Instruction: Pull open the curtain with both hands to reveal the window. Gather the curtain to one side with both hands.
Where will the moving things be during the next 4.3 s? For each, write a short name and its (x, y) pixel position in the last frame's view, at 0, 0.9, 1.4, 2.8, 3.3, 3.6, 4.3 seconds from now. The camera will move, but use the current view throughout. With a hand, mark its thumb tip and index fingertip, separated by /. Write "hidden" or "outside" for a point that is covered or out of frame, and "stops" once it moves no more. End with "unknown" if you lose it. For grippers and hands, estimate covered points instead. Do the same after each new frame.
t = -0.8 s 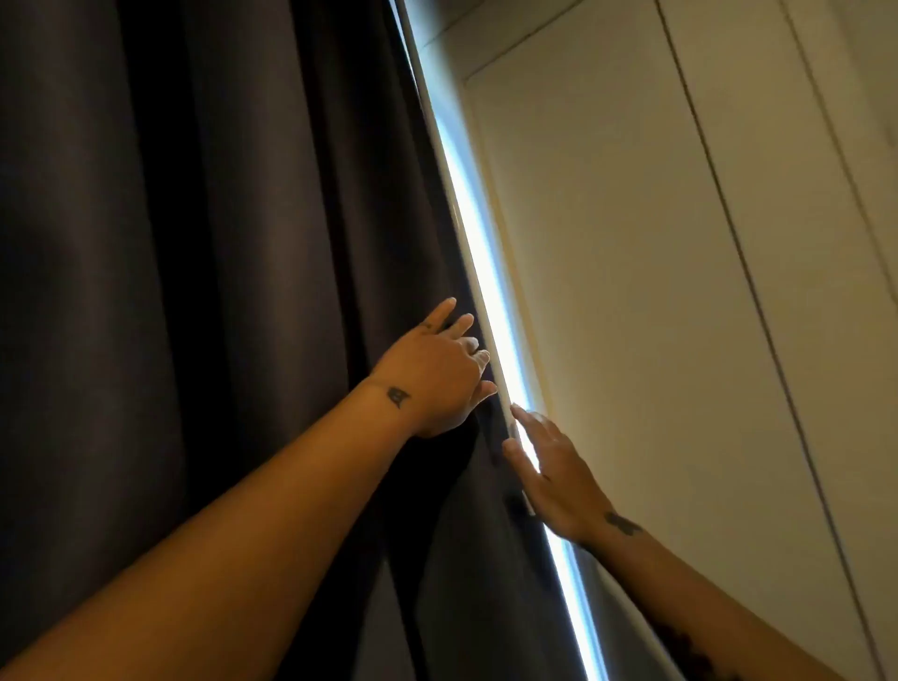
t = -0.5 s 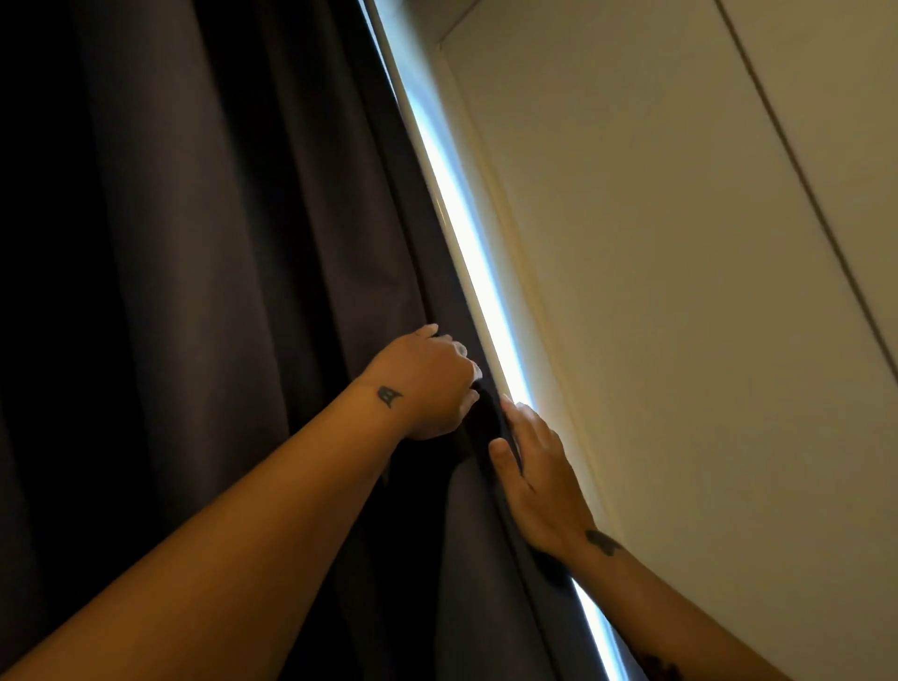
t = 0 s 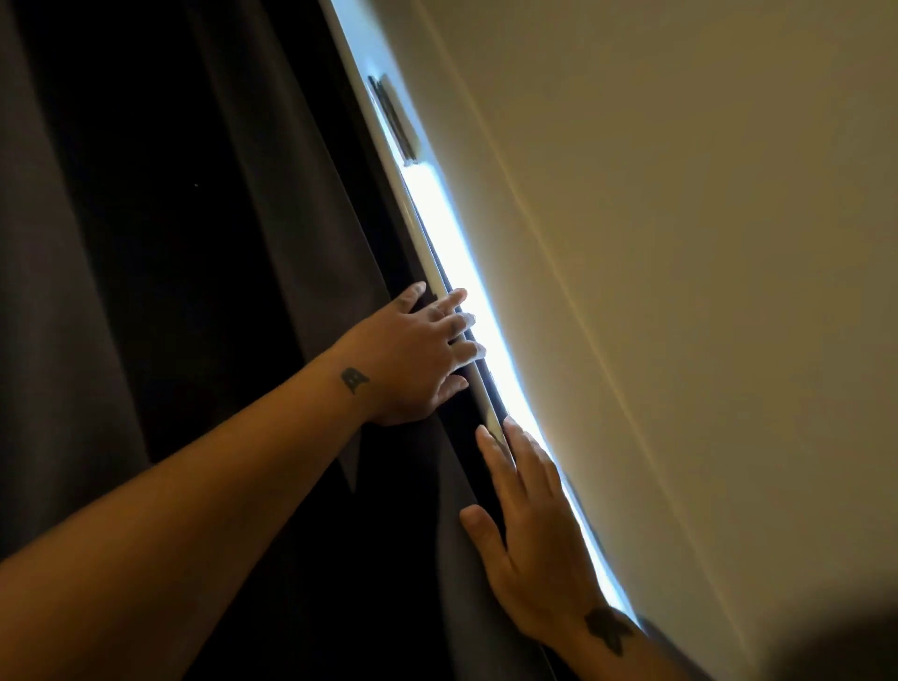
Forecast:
dark grey pleated curtain: (239, 323) (174, 228) (123, 179) outside outside hidden hidden
left hand: (473, 374)/(495, 333) (435, 327)/(405, 306) (392, 308)/(370, 290) (10, 282)/(36, 228) unknown
right hand: (449, 496)/(476, 414) (414, 475)/(439, 392) (354, 385)/(379, 322) outside unknown

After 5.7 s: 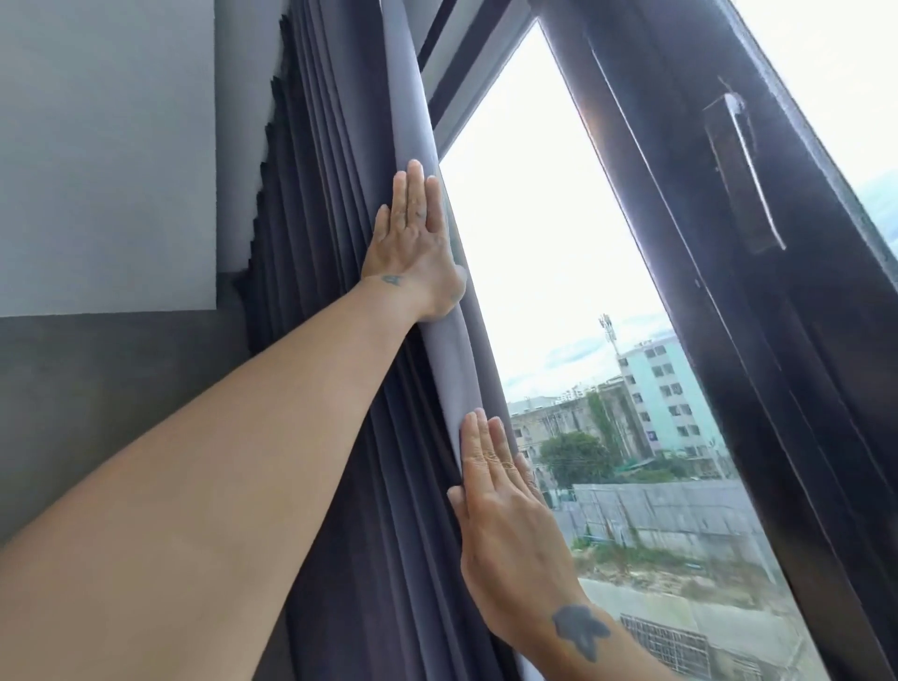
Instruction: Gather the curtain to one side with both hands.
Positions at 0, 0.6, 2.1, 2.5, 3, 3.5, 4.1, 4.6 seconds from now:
dark grey pleated curtain: (393, 414) (327, 408) (297, 454) (289, 457) (276, 466) (277, 465) (276, 460) (271, 481)
left hand: (447, 255)/(426, 169) (377, 315)/(358, 258) (321, 388)/(308, 354) (307, 399)/(297, 369) (295, 411)/(286, 385) (294, 416)/(286, 391) (291, 421)/(282, 400) (286, 442)/(283, 418)
right hand: (462, 481)/(469, 411) (366, 493)/(376, 442) (309, 498)/(318, 467) (317, 508)/(306, 482) (294, 502)/(287, 479) (292, 505)/(292, 478) (291, 493)/(290, 475) (295, 521)/(297, 498)

